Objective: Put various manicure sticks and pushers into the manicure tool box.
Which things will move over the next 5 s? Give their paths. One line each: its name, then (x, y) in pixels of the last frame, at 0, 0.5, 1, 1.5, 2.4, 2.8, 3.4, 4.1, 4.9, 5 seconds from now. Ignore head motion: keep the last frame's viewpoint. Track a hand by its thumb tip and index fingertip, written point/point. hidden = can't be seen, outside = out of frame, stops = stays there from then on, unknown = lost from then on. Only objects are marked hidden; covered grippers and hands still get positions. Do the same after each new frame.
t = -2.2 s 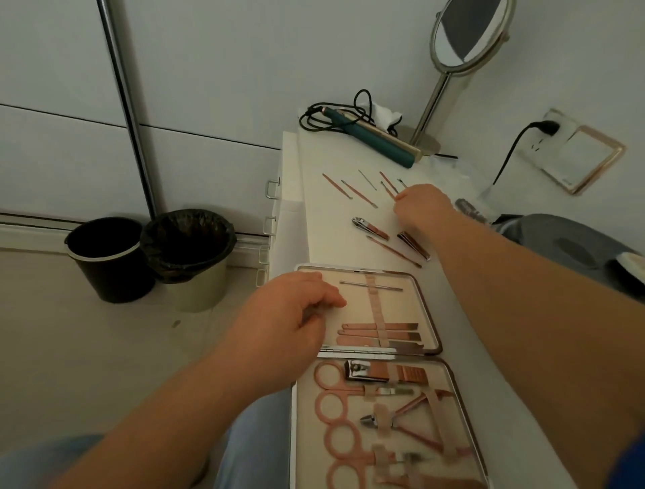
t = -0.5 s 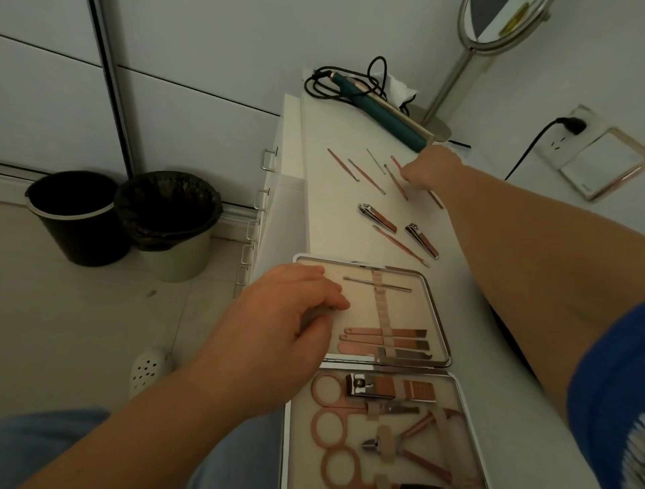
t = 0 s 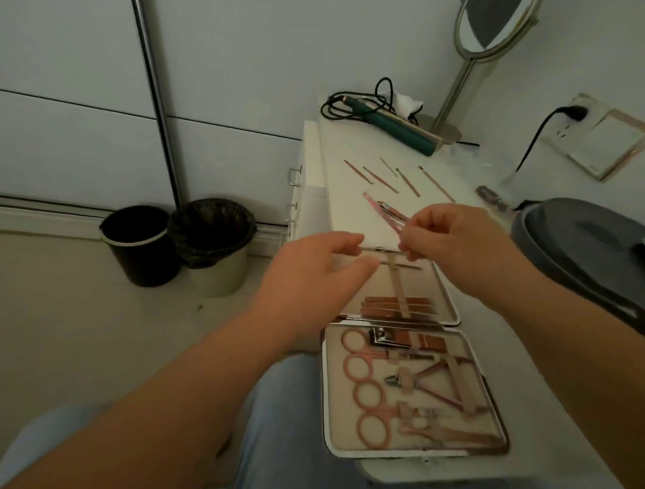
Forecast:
rose-gold manicure pusher with silver blade: (386, 217) (405, 299) (429, 292) (431, 302) (416, 294) (413, 294) (406, 294) stops
left hand: (379, 252)/(373, 226) (391, 284)/(389, 299) (382, 285)/(390, 282) (382, 283)/(388, 283) (385, 282)/(392, 281) (384, 283)/(394, 271) (390, 287)/(395, 277) (382, 283)/(388, 275) (347, 274)/(363, 270) (346, 275)/(363, 270)
right hand: (392, 230)/(394, 241) (416, 295)/(419, 291) (454, 290)/(458, 281) (458, 301)/(464, 290) (433, 285)/(439, 274) (416, 287)/(409, 289) (412, 288)/(401, 286) (410, 279)/(399, 279) (370, 176)/(378, 175) (372, 175)/(379, 175)

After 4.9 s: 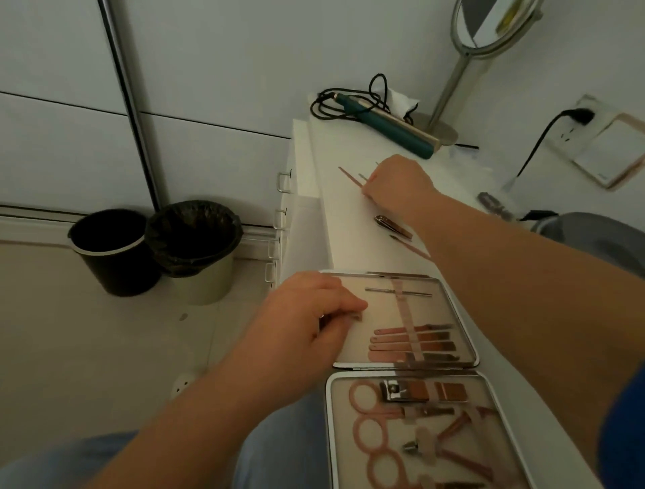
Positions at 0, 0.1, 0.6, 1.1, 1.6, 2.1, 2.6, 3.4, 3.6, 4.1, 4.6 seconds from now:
rose-gold manicure stick with narrow tip: (354, 178) (354, 178) (354, 178) (358, 187) (379, 204) (447, 315) (460, 321) (444, 325) (443, 324) (433, 322) (426, 322)
left hand: (354, 312)/(371, 305) (351, 313)/(371, 305) (351, 313)/(370, 306) (351, 312)/(370, 302) (359, 309)/(374, 299) (422, 291)/(438, 299) (390, 319)/(396, 318) (391, 318)/(392, 320) (398, 321)/(393, 322) (394, 319)/(398, 314) (392, 317)/(393, 305)
right hand: (369, 185)/(377, 184) (371, 184)/(378, 183) (382, 193)/(388, 191) (372, 191)/(384, 192) (380, 212)/(379, 220) (456, 310)/(450, 316) (484, 306)/(484, 305) (456, 318)/(460, 312) (454, 317)/(458, 311) (444, 311)/(449, 315) (427, 304)/(436, 320)

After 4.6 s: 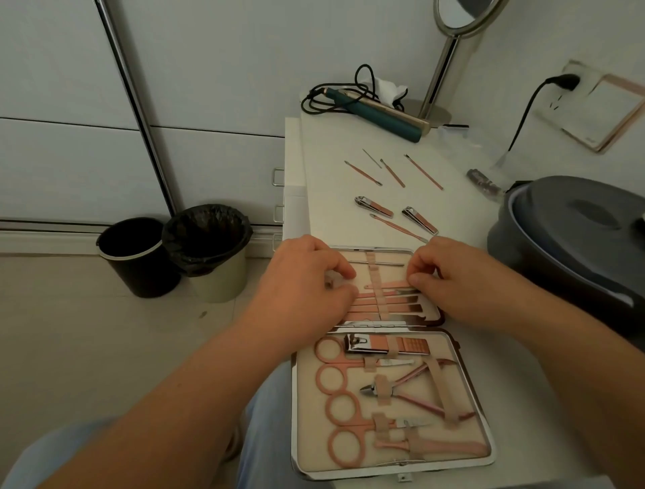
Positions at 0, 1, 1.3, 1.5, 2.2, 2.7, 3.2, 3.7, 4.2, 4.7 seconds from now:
left hand: (360, 283)/(362, 273) (364, 280)/(368, 274) (362, 279)/(363, 281) (351, 276)/(358, 278) (362, 284)/(369, 287) (359, 277)/(363, 286) (355, 277)/(362, 285) (358, 278)/(364, 283) (349, 279)/(358, 282) (344, 289)/(357, 288)
right hand: (396, 271)/(402, 284) (412, 277)/(396, 273) (415, 277)/(399, 275) (417, 274)/(408, 272) (410, 271)/(408, 276) (412, 274)/(411, 282) (413, 274)/(403, 274) (411, 275)/(405, 277) (412, 222)/(410, 229) (420, 223)/(413, 227)

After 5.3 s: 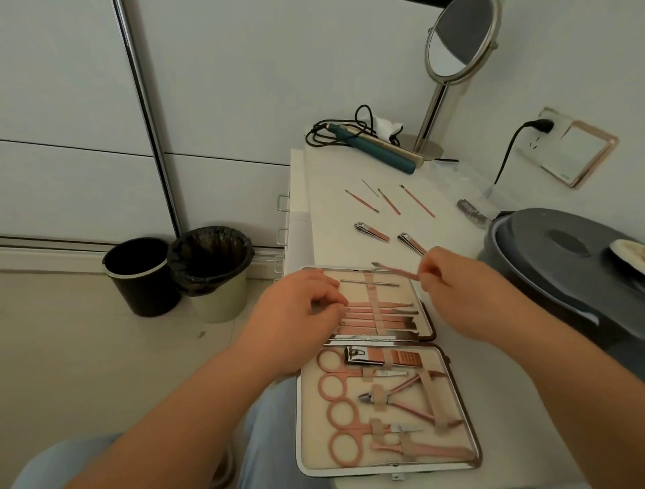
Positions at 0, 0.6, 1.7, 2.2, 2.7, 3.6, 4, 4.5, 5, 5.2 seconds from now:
rose-gold double-ended cuticle pusher: (403, 273) (410, 301) (392, 297) (387, 298) (378, 299) (372, 299) stops
rose-gold manicure stick with silver ends: (362, 201) (362, 201) (362, 201) (362, 201) (362, 201) (362, 201) (362, 201) (359, 202) (347, 255) (364, 291)
left hand: (343, 305)/(354, 303) (346, 303)/(357, 302) (345, 302)/(357, 298) (368, 307)/(365, 284) (368, 309)/(370, 284) (359, 298)/(362, 277) (330, 286)/(347, 277) (343, 281)/(354, 261) (333, 237)/(330, 223) (347, 270)/(350, 270)
right hand: (421, 271)/(417, 281) (423, 289)/(417, 297) (416, 288)/(414, 292) (401, 290)/(403, 295) (386, 288)/(387, 295) (374, 240)/(372, 242) (375, 204)/(388, 199) (365, 205)/(379, 207) (365, 274)/(361, 284) (382, 297)/(383, 309)

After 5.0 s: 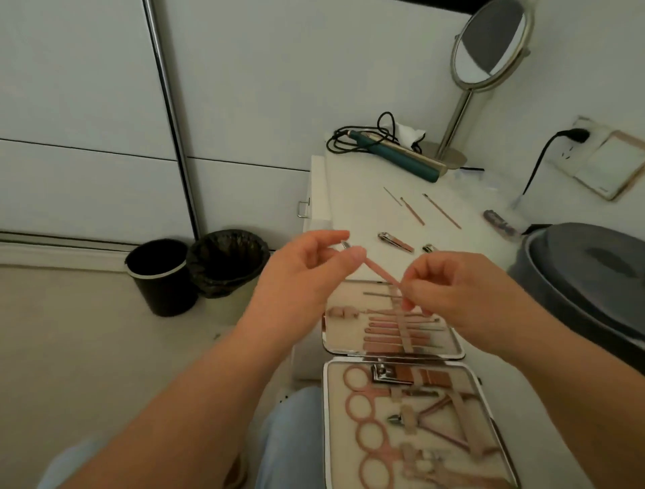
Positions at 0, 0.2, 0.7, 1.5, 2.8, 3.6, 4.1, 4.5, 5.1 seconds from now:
rose-gold manicure stick with silver ends: (379, 270) (401, 313) (432, 328) (431, 306) (420, 309) (410, 306) (400, 306) stops
left hand: (365, 251)/(361, 236) (379, 286)/(383, 286) (425, 326)/(428, 319) (392, 300)/(395, 296) (385, 301)/(393, 295) (385, 303)/(394, 295) (388, 303)/(397, 294) (387, 302)/(394, 294) (362, 288)/(372, 285)
right hand: (396, 290)/(392, 301) (415, 315)/(416, 328) (425, 321)/(425, 329) (441, 311)/(441, 315) (435, 305)/(433, 309) (422, 299)/(423, 300) (408, 299)/(409, 304) (404, 299)/(405, 302) (409, 245)/(410, 251)

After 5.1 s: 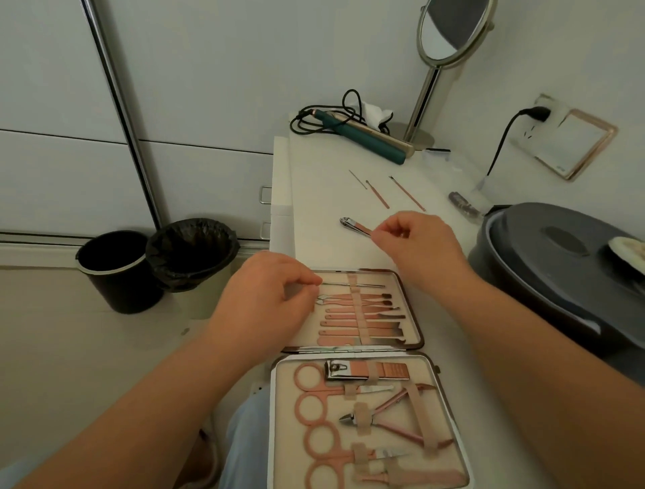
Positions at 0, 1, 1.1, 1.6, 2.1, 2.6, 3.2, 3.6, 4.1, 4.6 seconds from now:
short rose-gold manicure pick: (378, 195) (359, 185) (329, 205) (359, 323) (400, 292) (379, 291) (354, 291) stops
left hand: (316, 279)/(329, 275) (306, 268)/(316, 253) (307, 250)/(315, 236) (350, 308)/(347, 317) (349, 288)/(356, 282) (349, 296)/(352, 275) (351, 300)/(351, 274) (350, 298)/(350, 273) (336, 280)/(339, 263) (291, 278)/(311, 272)
right hand: (368, 230)/(369, 236) (368, 195)/(368, 207) (342, 223)/(343, 238) (379, 327)/(368, 329) (424, 291)/(417, 298) (397, 284)/(392, 289) (366, 279)/(358, 278) (371, 282)/(363, 283) (368, 267)/(362, 260) (369, 181)/(370, 186)

